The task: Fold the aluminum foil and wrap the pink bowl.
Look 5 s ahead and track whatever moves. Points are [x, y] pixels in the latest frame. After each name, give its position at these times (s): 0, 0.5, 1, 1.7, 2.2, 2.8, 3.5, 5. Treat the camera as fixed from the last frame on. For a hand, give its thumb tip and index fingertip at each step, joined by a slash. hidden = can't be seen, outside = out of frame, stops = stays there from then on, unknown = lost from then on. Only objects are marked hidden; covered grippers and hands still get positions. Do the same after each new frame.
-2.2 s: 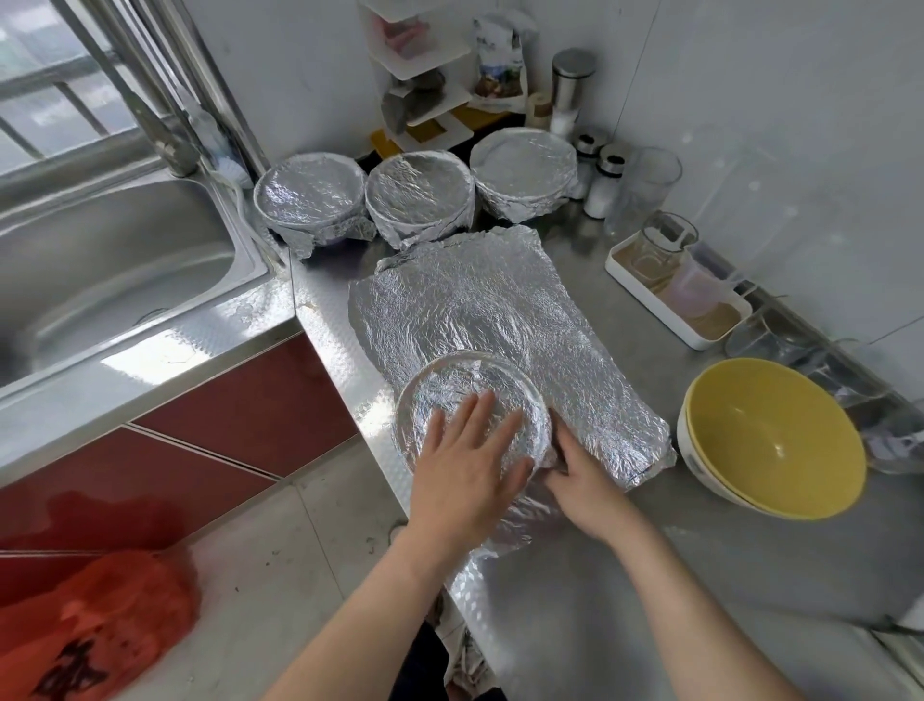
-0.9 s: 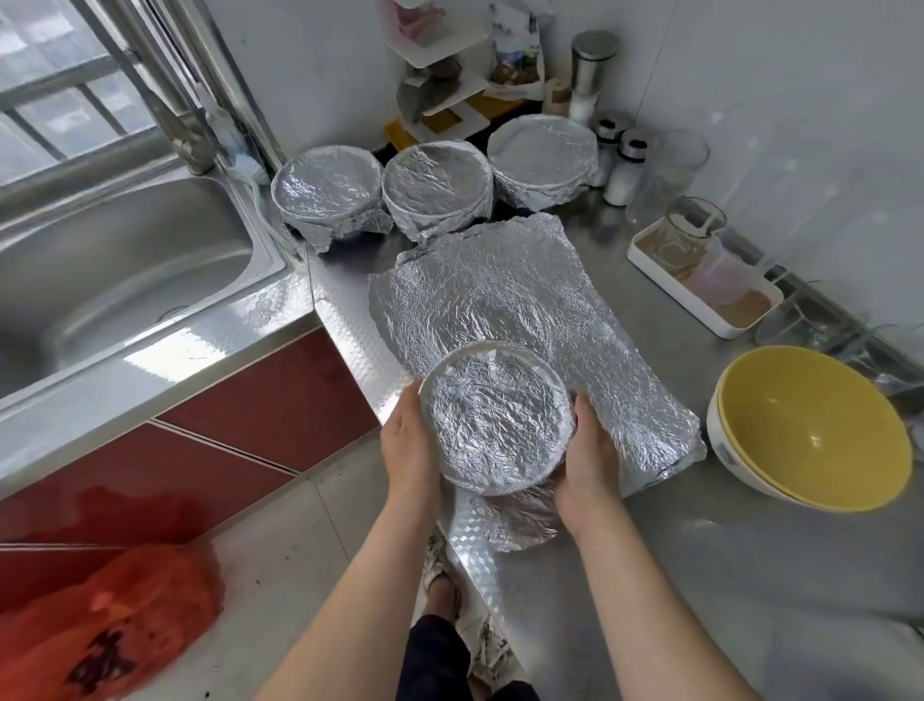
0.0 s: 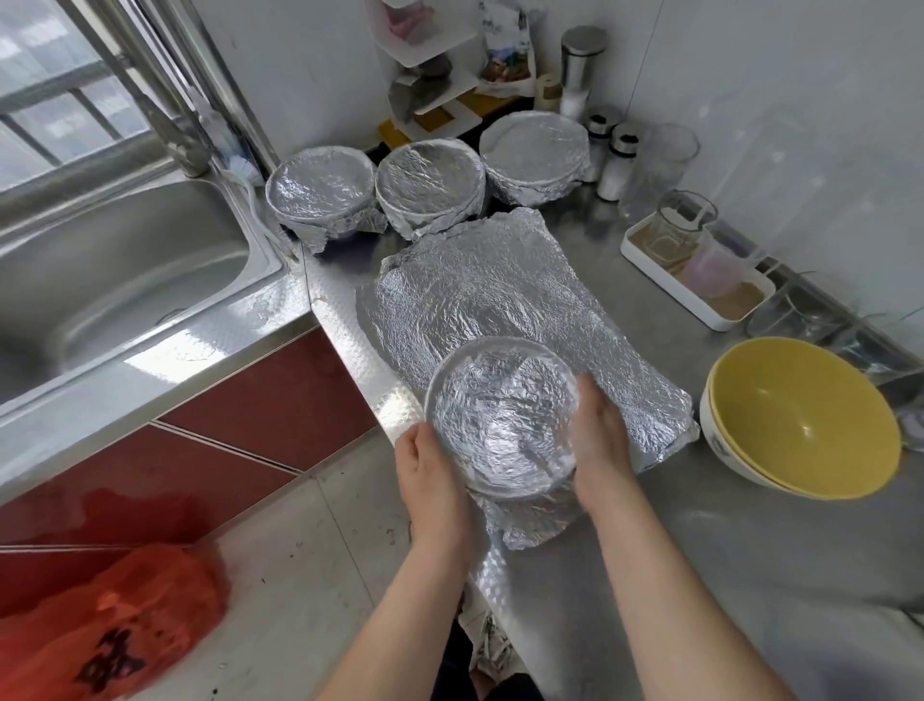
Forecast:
foil-covered pink bowl: [504, 416] [518, 417] [521, 428] [526, 447] [525, 451] [555, 517] [547, 487] [342, 275]
left hand: [427, 428]/[444, 424] [427, 373]/[412, 364] [451, 371]/[464, 405] [480, 398]/[467, 363] [488, 391]/[490, 357] [503, 443]/[517, 408] [469, 392]/[475, 368] [305, 296]/[298, 268]
right hand: [586, 369]/[577, 367] [625, 350]/[601, 351] [587, 388]/[584, 371] [566, 384]/[566, 348] [540, 380]/[528, 349] [572, 427]/[558, 409] [593, 402]/[570, 400] [384, 226]/[403, 224]

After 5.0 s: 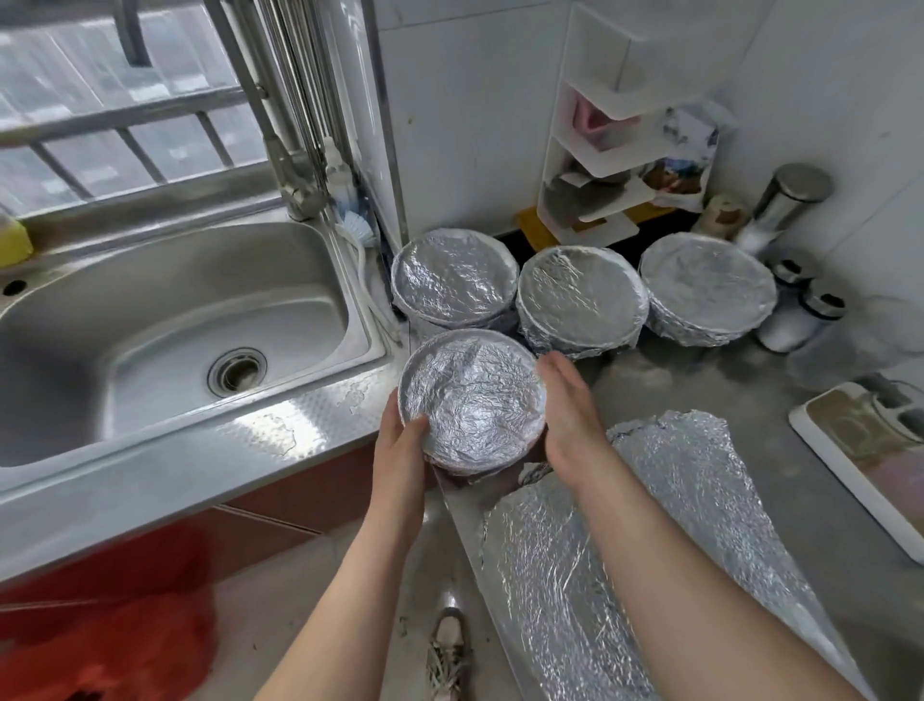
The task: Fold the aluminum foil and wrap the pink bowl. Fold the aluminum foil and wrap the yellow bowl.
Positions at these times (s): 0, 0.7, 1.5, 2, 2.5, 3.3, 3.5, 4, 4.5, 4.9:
foil-covered pink bowl: [472, 402] [488, 388] stops
aluminum foil sheet: [606, 593] [606, 593] [606, 593] [697, 686] outside [722, 503] [673, 508] [652, 661] outside outside
left hand: [425, 421]/[420, 381] [453, 421]/[411, 392] [451, 443]/[416, 431] [561, 594]/[542, 567] [558, 557]/[570, 610] [613, 456]/[633, 461] [499, 445]/[514, 417] [526, 679]/[498, 627] outside/[565, 689] outside
right hand: [538, 359]/[548, 348] [551, 402]/[532, 398] [601, 435]/[588, 430] [774, 622]/[814, 584] [815, 638]/[805, 662] [791, 562]/[793, 511] [843, 561]/[843, 610] [843, 668]/[824, 652] outside outside

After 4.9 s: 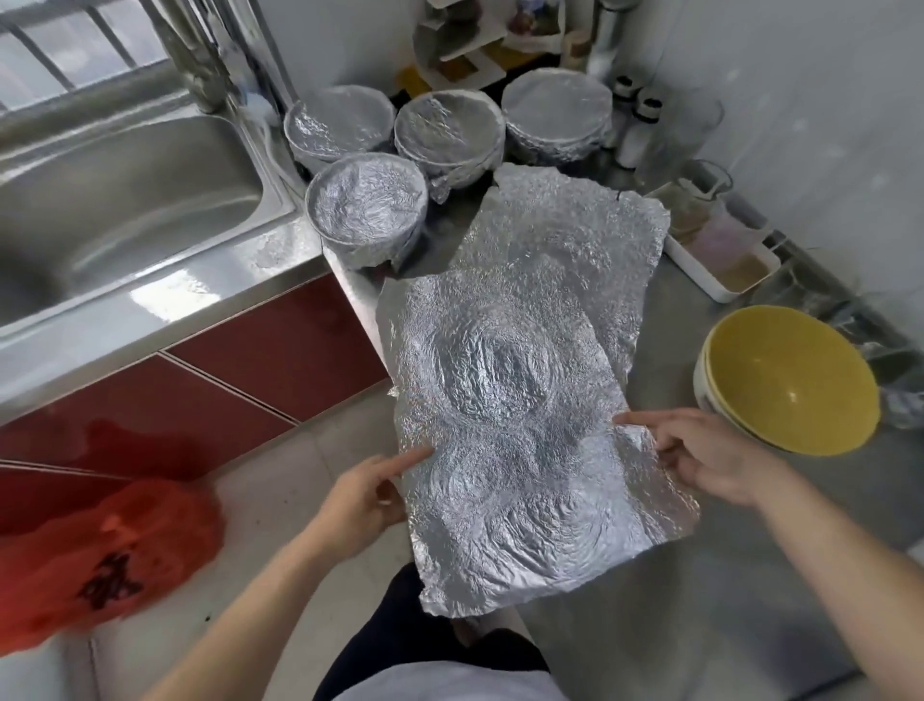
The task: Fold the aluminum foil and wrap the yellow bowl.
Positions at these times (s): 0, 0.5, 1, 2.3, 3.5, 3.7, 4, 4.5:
aluminum foil sheet: [517, 441] [514, 370] [511, 364] [515, 350] [519, 348] [516, 344] [512, 352] [511, 355]
left hand: [403, 511]/[436, 451] [408, 441]/[411, 453] [412, 435]/[396, 459] [516, 429]/[498, 382] [488, 399]/[461, 353] [488, 396]/[460, 353] [504, 448]/[512, 396] [492, 442]/[510, 426]
right hand: [660, 444]/[617, 427] [620, 468]/[608, 457] [605, 441]/[637, 468] [526, 422]/[541, 384] [559, 424]/[580, 383] [510, 401]/[525, 355] [560, 381]/[561, 331] [702, 369]/[701, 381]

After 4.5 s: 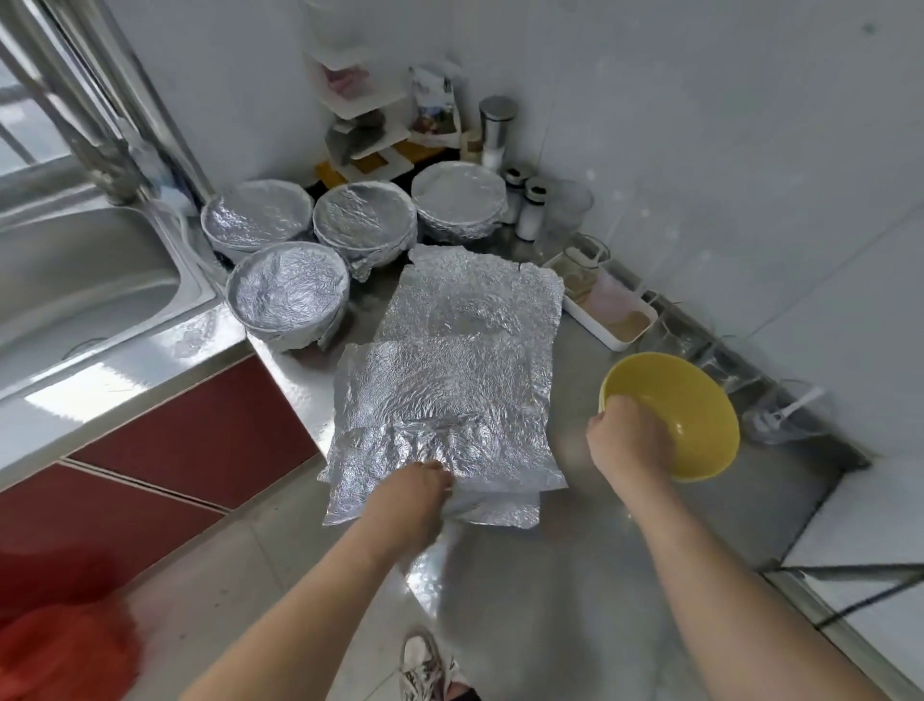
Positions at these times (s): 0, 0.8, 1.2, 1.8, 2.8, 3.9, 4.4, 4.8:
aluminum foil sheet: [440, 422] [496, 227] [352, 162] [445, 355] [451, 395] [442, 389] stops
yellow bowl: [674, 415] [674, 335] [512, 350] hidden hidden hidden hidden hidden
left hand: [432, 508]/[448, 488] [398, 291]/[424, 326] [305, 277]/[319, 272] [409, 401]/[428, 397] [348, 461]/[343, 439] [426, 443]/[427, 435] [441, 443]/[438, 441] [443, 456]/[444, 446]
right hand: [606, 416]/[608, 427] [626, 374]/[625, 375] [499, 412]/[494, 418] [550, 396]/[536, 412] [551, 404]/[556, 381] [536, 390]/[542, 360] [458, 449]/[463, 447] [473, 453]/[468, 449]

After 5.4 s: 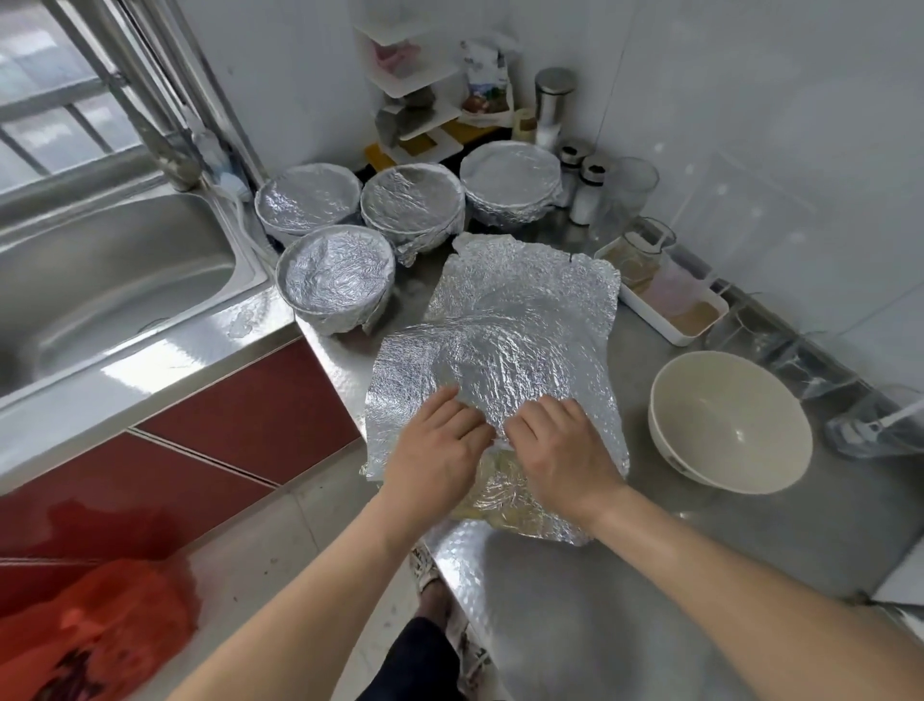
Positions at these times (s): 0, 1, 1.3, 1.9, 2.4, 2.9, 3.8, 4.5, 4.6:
aluminum foil sheet: [495, 386] [512, 393] [504, 387] [501, 394] [517, 389] [512, 398] [516, 396] [504, 401] [505, 400]
left hand: [481, 434]/[488, 437] [484, 455]/[495, 457] [447, 439]/[455, 433] [479, 475]/[480, 460] [461, 447]/[472, 451] [439, 457]/[452, 444] [449, 446]/[464, 448] [474, 482]/[478, 472] [472, 480]/[475, 471]
right hand: [521, 430]/[519, 436] [522, 466]/[524, 469] [475, 457]/[477, 458] [488, 480]/[495, 468] [506, 451]/[502, 465] [457, 459]/[458, 458] [489, 463]/[491, 476] [479, 476]/[488, 474] [478, 485]/[489, 475]

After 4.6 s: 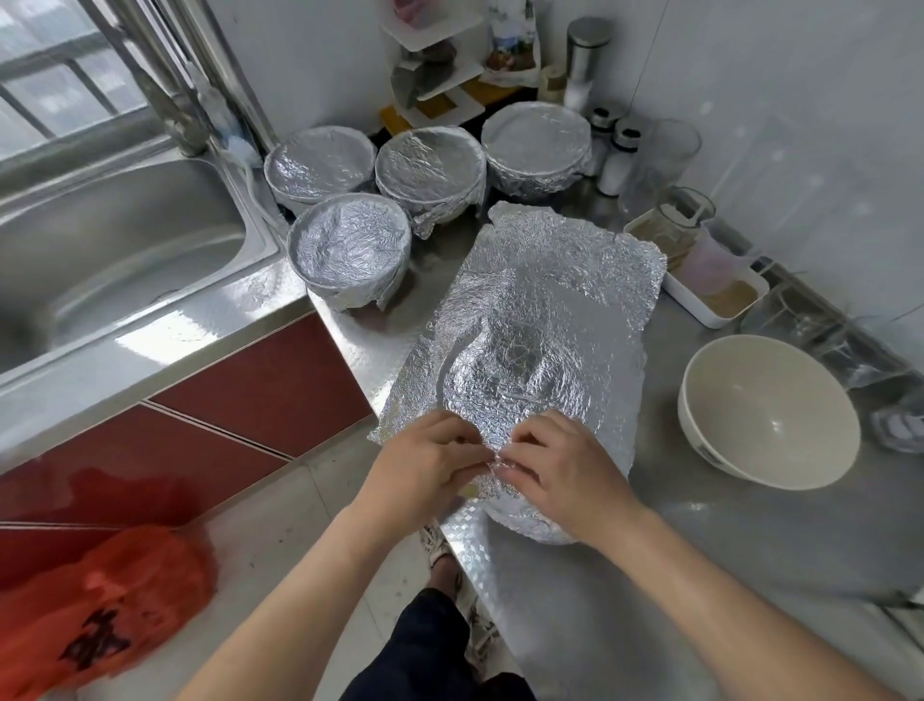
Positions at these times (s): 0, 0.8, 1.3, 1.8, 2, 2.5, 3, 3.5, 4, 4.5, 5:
aluminum foil sheet: [527, 383] [540, 373] [531, 379] [529, 379] [529, 377] [508, 375] [509, 379] [507, 378] [501, 379] stops
left hand: [491, 465]/[494, 456] [482, 430]/[491, 438] [449, 447]/[475, 431] [478, 453]/[482, 450] [467, 439]/[479, 439] [433, 428]/[443, 416] [468, 445]/[471, 438] [470, 446]/[476, 441] [439, 419]/[452, 417] [479, 443]/[474, 431] [469, 440]/[476, 435]
right hand: [497, 470]/[508, 460] [517, 437]/[517, 454] [483, 450]/[480, 431] [507, 461]/[504, 460] [514, 455]/[509, 458] [444, 447]/[449, 430] [489, 458]/[495, 449] [494, 448]/[489, 444] [471, 418]/[467, 428] [486, 442]/[490, 436] [500, 435]/[497, 439]

